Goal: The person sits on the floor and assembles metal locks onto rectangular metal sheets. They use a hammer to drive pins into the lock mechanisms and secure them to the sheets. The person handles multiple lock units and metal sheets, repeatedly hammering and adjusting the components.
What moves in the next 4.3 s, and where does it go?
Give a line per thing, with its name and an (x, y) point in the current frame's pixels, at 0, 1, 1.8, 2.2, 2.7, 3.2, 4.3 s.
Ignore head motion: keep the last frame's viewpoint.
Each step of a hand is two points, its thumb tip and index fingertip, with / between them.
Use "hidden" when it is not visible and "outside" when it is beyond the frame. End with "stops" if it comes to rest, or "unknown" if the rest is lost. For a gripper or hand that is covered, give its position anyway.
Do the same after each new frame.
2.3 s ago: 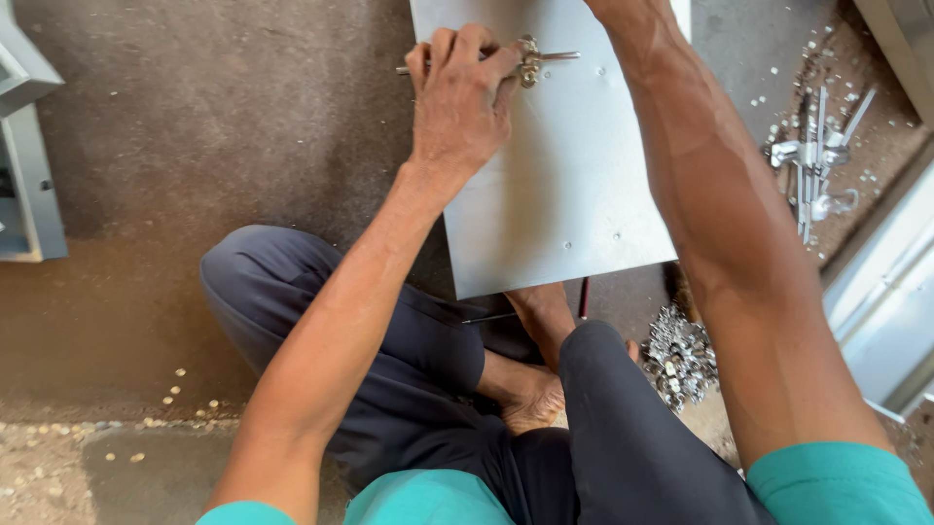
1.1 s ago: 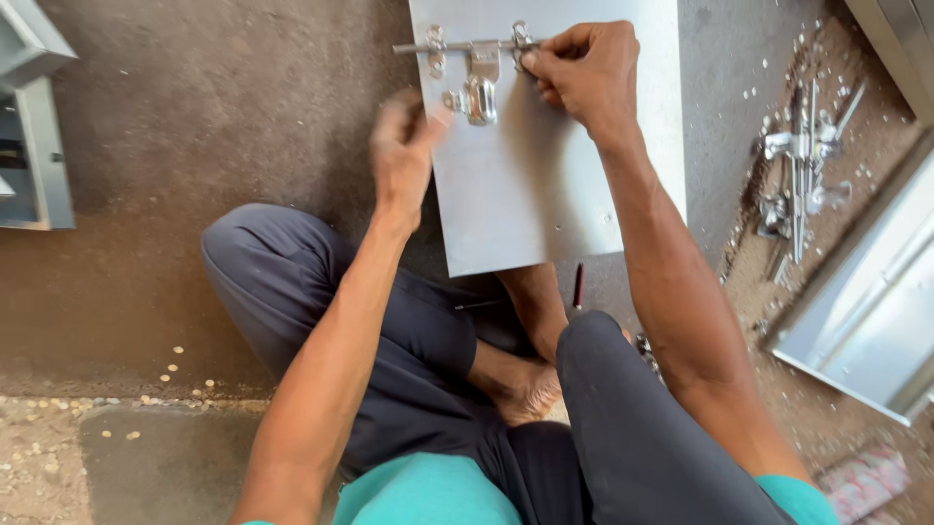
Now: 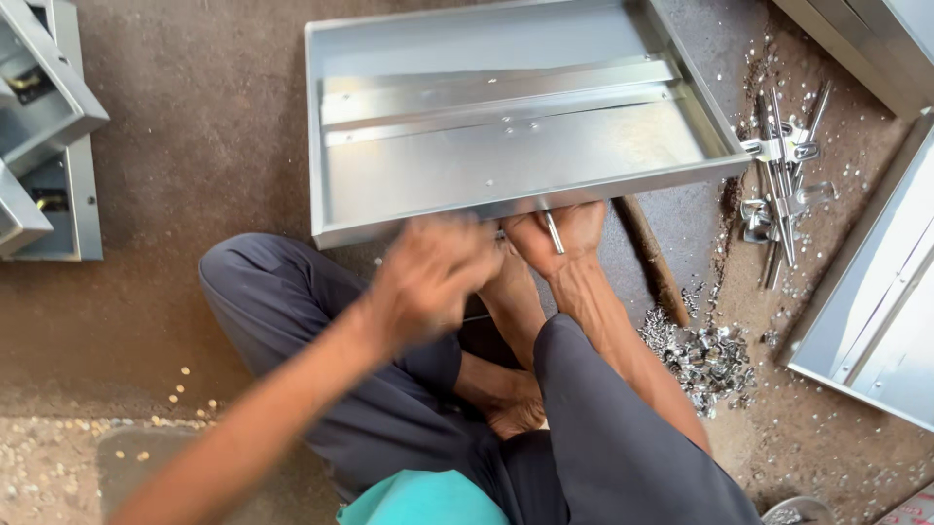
rectangular sheet-metal panel: (511, 120) (422, 82) (465, 161) (463, 176) (464, 171) (463, 162) (504, 141)
steel sliding bolt latch: (552, 230) (461, 169) (507, 275) (503, 269) (506, 264) (503, 265) (540, 244)
wooden-handled hammer: (651, 260) (651, 260) (644, 252) (607, 253) (580, 167) (611, 219) (637, 136)
left hand: (461, 249)/(487, 233) (377, 114)/(414, 95) (444, 220)/(469, 207) (447, 204)/(472, 193) (449, 195)/(472, 187) (446, 186)/(469, 179) (459, 199)/(485, 187)
right hand: (575, 160)/(537, 147) (480, 247)/(506, 171) (644, 281)/(662, 277) (625, 331)/(624, 313) (580, 245)/(580, 261) (615, 235)/(600, 231) (609, 214)/(639, 208)

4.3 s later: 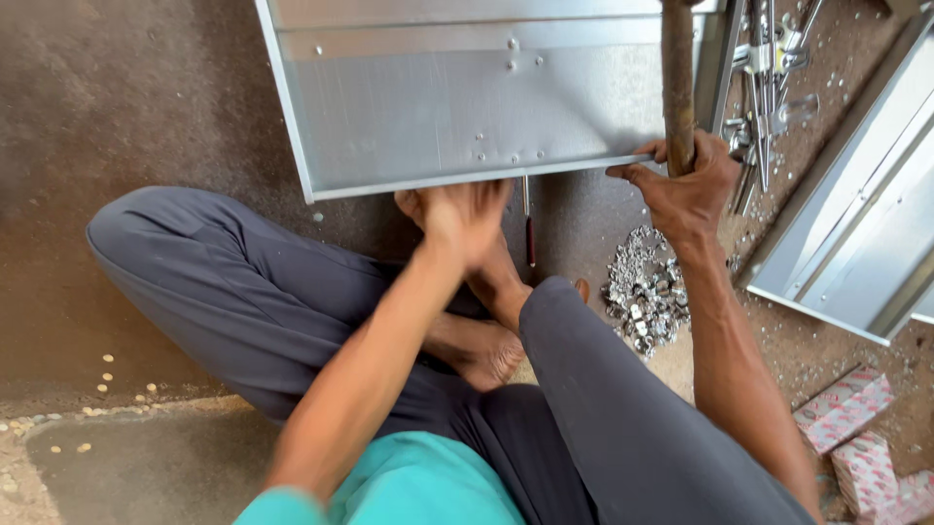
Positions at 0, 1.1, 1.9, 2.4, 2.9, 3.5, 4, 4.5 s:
rectangular sheet-metal panel: (496, 66) (531, 64) hidden hidden hidden hidden hidden hidden
wooden-handled hammer: (677, 80) (750, 230) (607, 199) (624, 172) stops
rectangular metal anvil block: hidden hidden (444, 31) (444, 31) (444, 31) (528, 10) hidden hidden
rectangular sheet-metal panel: (854, 197) (854, 197) (854, 197) (854, 197) (816, 170) (922, 202) outside outside
left hand: (442, 145)/(472, 127) (478, 176)/(546, 127) unknown
right hand: (617, 166)/(652, 161) (598, 239)/(595, 233) (616, 264)/(627, 251) (710, 243)/(715, 238) (741, 178)/(758, 188) (465, 143)/(488, 134) (643, 66)/(646, 62) (584, 95)/(581, 99)

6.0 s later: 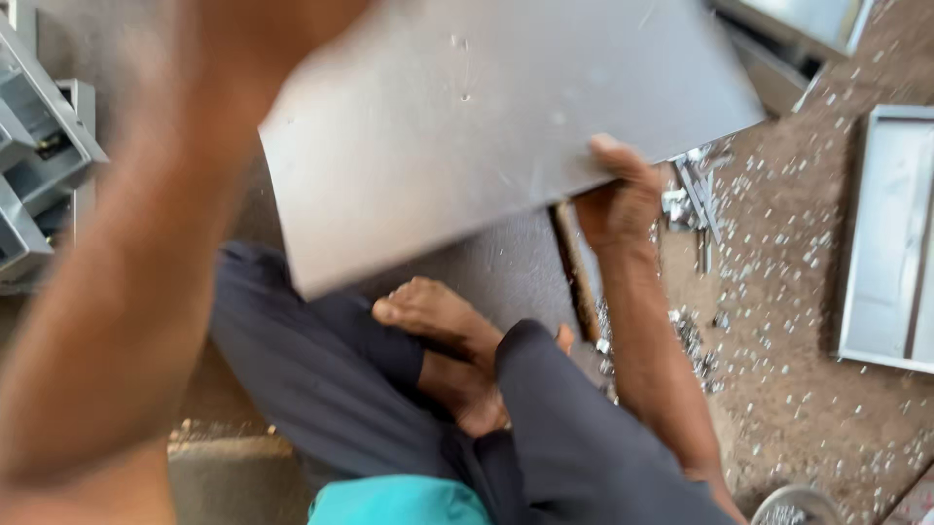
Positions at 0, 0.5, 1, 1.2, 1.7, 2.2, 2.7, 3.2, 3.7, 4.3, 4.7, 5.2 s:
wooden-handled hammer: (578, 274) (578, 274) (578, 274) (578, 274) (618, 255) (584, 279) (633, 327) (650, 350) (562, 298) stops
rectangular sheet-metal panel: (496, 117) (463, 150) (526, 160) (526, 160) (526, 160) (526, 160) (526, 160) (526, 160) (526, 160) (526, 160) (526, 160) (430, 146)
small steel bolt guide bracket: hidden hidden hidden hidden hidden hidden (558, 280) (569, 256) (577, 314) (579, 316) (512, 270) (426, 210)
right hand: (602, 87)/(611, 95) (565, 208)/(564, 215) (696, 315)/(718, 301) (707, 314)/(705, 311) (613, 287)/(636, 271) (574, 322)/(585, 316) (606, 377)/(612, 358) (622, 393)/(628, 381) (694, 318)/(695, 308) (677, 315)/(679, 307) (692, 199)/(685, 161) (709, 192)/(708, 190)

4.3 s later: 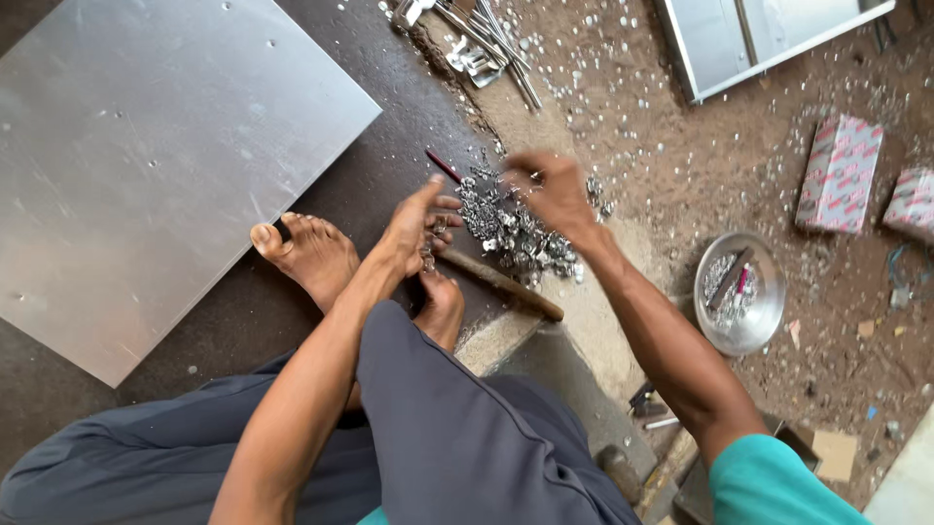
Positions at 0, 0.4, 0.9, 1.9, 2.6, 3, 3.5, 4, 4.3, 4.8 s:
rectangular sheet-metal panel: (153, 160) (153, 160) (155, 162) (170, 219) stops
steel sliding bolt latch: hidden hidden (446, 55) (289, 168) (293, 173) (272, 301) (251, 195) (226, 203) (246, 220) (229, 222)
small steel bolt guide bracket: (436, 230) (343, 228) (214, 225) (279, 211) (307, 209) (320, 322) (296, 155) (268, 159) (265, 195) (246, 202)
small steel bolt guide bracket: hidden hidden (50, 230) (50, 230) (50, 230) (85, 234) (142, 239) (113, 246) (178, 266) (157, 264)
small steel latch staple: hidden hidden (44, 203) (44, 203) (44, 203) (44, 203) (85, 210) hidden hidden hidden
left hand: (441, 184)/(463, 207) (316, 224)/(314, 215) (59, 253)/(57, 279) (231, 228)/(217, 216) (232, 217)/(200, 210) (144, 223)/(150, 221) (161, 191)/(147, 176) (223, 273)/(225, 256) (219, 276)/(192, 260) (228, 256)/(212, 249)
right hand: (511, 179)/(513, 166) (474, 39)/(439, 1) (467, 28)/(469, 24) (285, 201)/(292, 201) (301, 190)/(304, 205) (282, 281)/(301, 290) (263, 202)/(261, 217) (242, 224)/(230, 219) (248, 211)/(243, 200) (252, 224)/(218, 209)

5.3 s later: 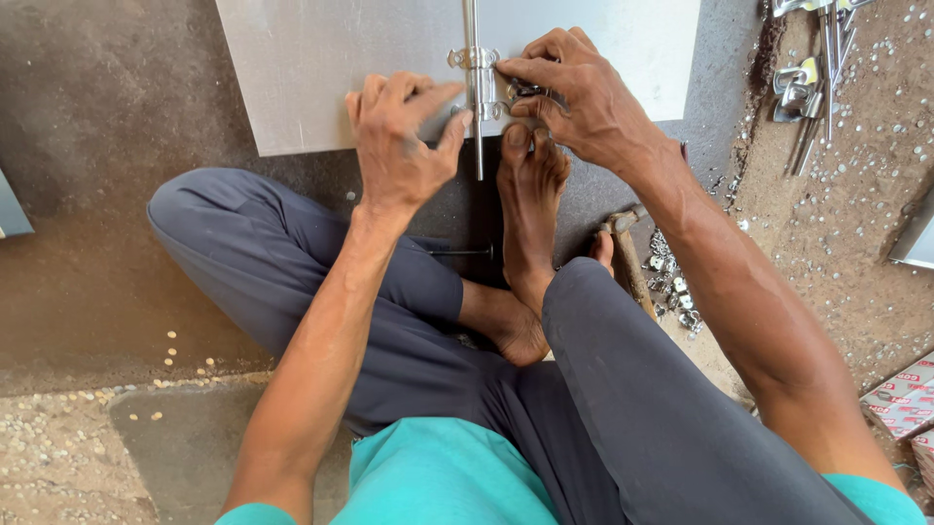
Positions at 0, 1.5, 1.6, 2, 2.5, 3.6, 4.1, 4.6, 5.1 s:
steel sliding bolt latch: (486, 85) (453, 98) (450, 97) (440, 93) (442, 93) (438, 89) (442, 88) (440, 91) (452, 106)
dark red marker pen: hidden (587, 96) (539, 101) (483, 115) (479, 118) (500, 26) (544, 34) (587, 42) (566, 94)
small steel bolt guide bracket: (473, 58) hidden hidden hidden hidden hidden hidden (468, 12) (488, 22)
left hand: (464, 111)/(457, 90) (481, 87)/(441, 21) unknown
right hand: (522, 106)/(501, 67) (586, 102)/(590, 79) (549, 98)/(546, 80) (503, 116)/(499, 99) (498, 118)/(494, 104) (504, 6)/(505, 14) (479, 7)/(486, 20) (604, 22)/(591, 30) (577, 91)/(564, 102)

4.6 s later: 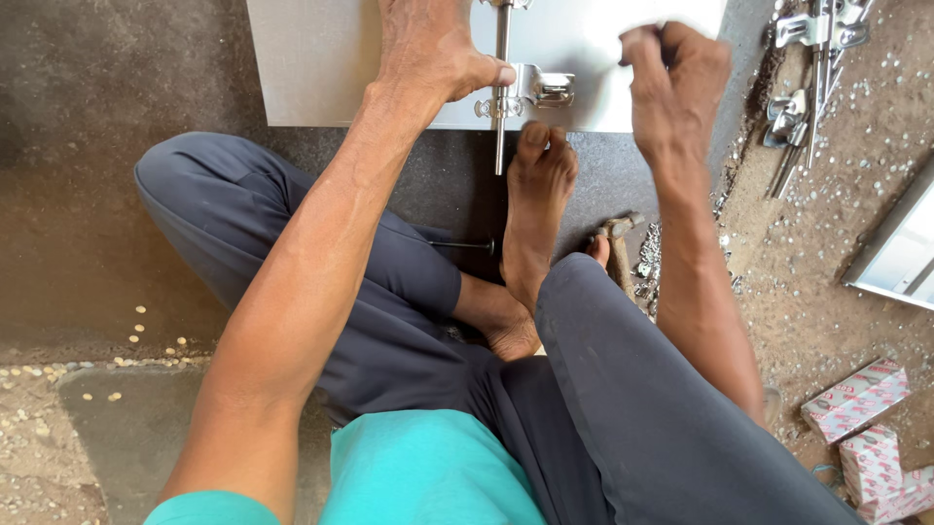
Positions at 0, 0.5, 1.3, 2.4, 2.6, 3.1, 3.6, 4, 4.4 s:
rectangular sheet-metal panel: (485, 36) (485, 36) (485, 36) (485, 36) (485, 36) (485, 36) (524, 119) (548, 148) (562, 183)
steel sliding bolt latch: (517, 83) (568, 101) (523, 83) (551, 173) (520, 190) (459, 291) stops
dark red marker pen: (642, 51) (628, 102) (602, 110) (633, 140) (620, 180) (628, 195) (638, 212) stops
small steel bolt guide bracket: (505, 3) (533, 17) hidden hidden hidden hidden hidden hidden hidden
small steel bolt guide bracket: (499, 108) (521, 123) hidden hidden hidden hidden hidden hidden hidden
small steel latch staple: hidden hidden (578, 88) (611, 101) (642, 170) (647, 189) (653, 210) stops
left hand: (515, 74)/(476, 5) (540, 75)/outside (547, 102)/(552, 70) (485, 215)/(520, 176) (471, 206)/(503, 175) (456, 209)/(441, 165) (428, 125)/(435, 125) (433, 133)/(437, 125) (442, 263)/(439, 229)
right hand: (643, 32)/(628, 39) (614, 98)/(596, 107) (576, 116)/(580, 97) (591, 135)/(607, 114) (630, 168)/(635, 164) (682, 143)/(664, 154) (702, 119)/(696, 148) (700, 138)/(693, 173) (641, 187)/(655, 184)

